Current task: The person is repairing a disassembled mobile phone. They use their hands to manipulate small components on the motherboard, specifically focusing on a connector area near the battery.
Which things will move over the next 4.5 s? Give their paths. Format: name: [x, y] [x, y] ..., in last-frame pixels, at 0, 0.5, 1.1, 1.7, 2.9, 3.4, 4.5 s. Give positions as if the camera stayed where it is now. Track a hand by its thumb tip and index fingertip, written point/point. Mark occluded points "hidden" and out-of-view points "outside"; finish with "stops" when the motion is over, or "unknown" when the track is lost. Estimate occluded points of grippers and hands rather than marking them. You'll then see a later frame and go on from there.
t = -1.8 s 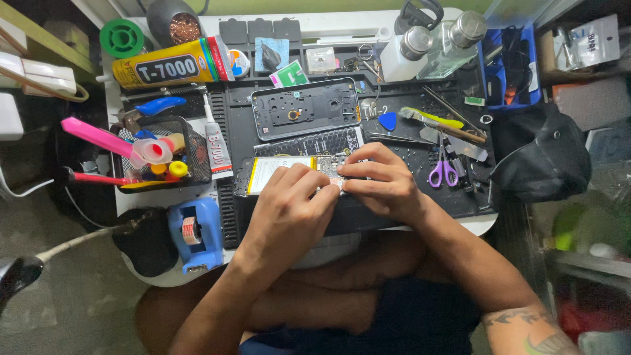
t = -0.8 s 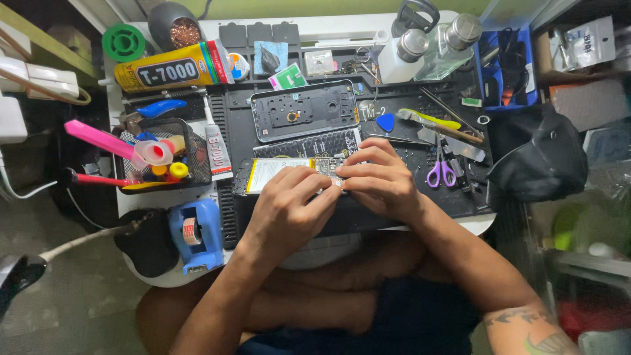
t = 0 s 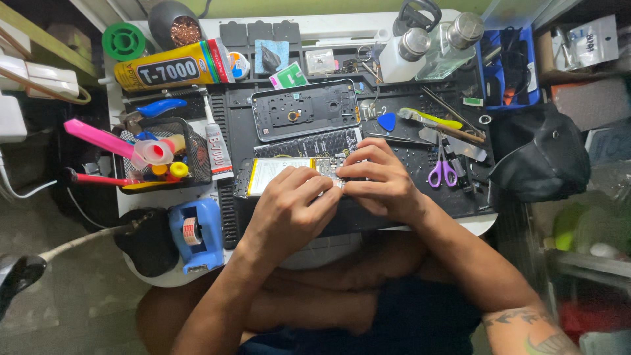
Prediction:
left hand: [340, 194]/[338, 194] [328, 192]/[326, 185] [326, 187]/[323, 182] [326, 191]/[326, 180] [324, 189]/[330, 186] [323, 189]/[333, 185] [330, 186]/[326, 187]
right hand: [341, 186]/[343, 194] [345, 177]/[346, 189] [363, 169]/[340, 185] [369, 172]/[341, 185] [347, 194]/[344, 189] [355, 183]/[339, 183] [338, 187]/[341, 182]

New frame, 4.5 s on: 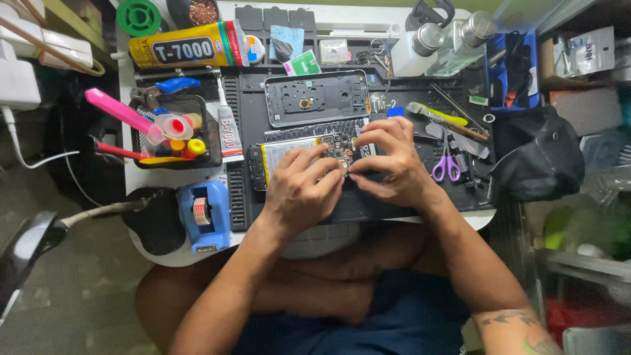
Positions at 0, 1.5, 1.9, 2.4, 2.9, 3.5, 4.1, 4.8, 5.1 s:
right hand: [349, 174]/[352, 170] [357, 176]/[358, 172] [357, 176]/[358, 176] [359, 167]/[362, 161] [349, 170]/[354, 164] stops

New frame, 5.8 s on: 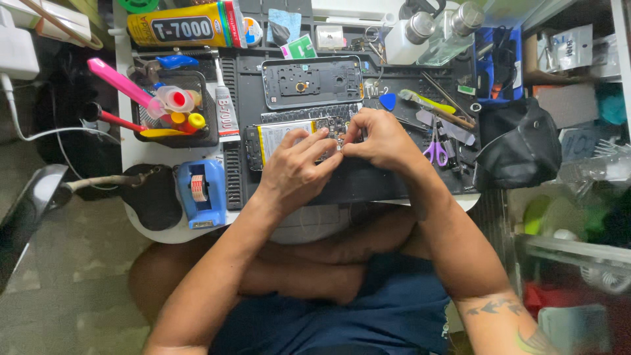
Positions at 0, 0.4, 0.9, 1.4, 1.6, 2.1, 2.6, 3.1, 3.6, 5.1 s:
left hand: [333, 160]/[340, 155] [334, 161]/[339, 156] [338, 159]/[340, 155] [338, 156]/[343, 154] [339, 156]/[345, 153] [334, 156]/[333, 147] [334, 166]/[337, 156] [335, 166]/[336, 155] [327, 169]/[310, 127] [325, 172]/[332, 164]
right hand: [337, 150]/[347, 144] [338, 150]/[347, 142] [353, 156]/[359, 144] [357, 158]/[361, 147] [358, 159]/[362, 148] [345, 159]/[347, 154] [345, 151]/[346, 149] [344, 162]/[342, 157] [349, 159]/[351, 148] [346, 160]/[346, 155]

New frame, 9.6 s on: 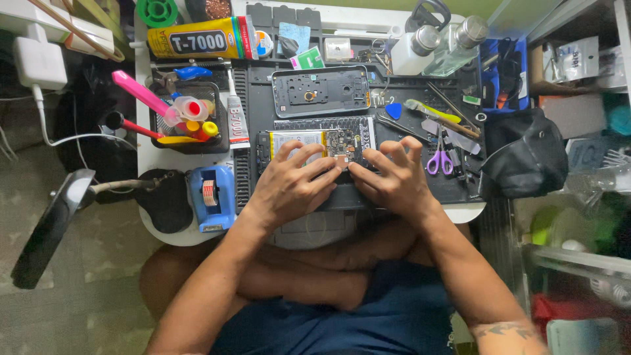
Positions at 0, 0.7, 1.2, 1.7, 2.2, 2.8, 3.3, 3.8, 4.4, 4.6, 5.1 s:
left hand: [335, 183]/[340, 171] [337, 187]/[341, 171] [335, 186]/[342, 170] [337, 186]/[343, 165] [336, 184]/[347, 164] [334, 185]/[347, 165] [333, 185]/[347, 163] [336, 173]/[341, 164] [345, 165]/[346, 165] stops

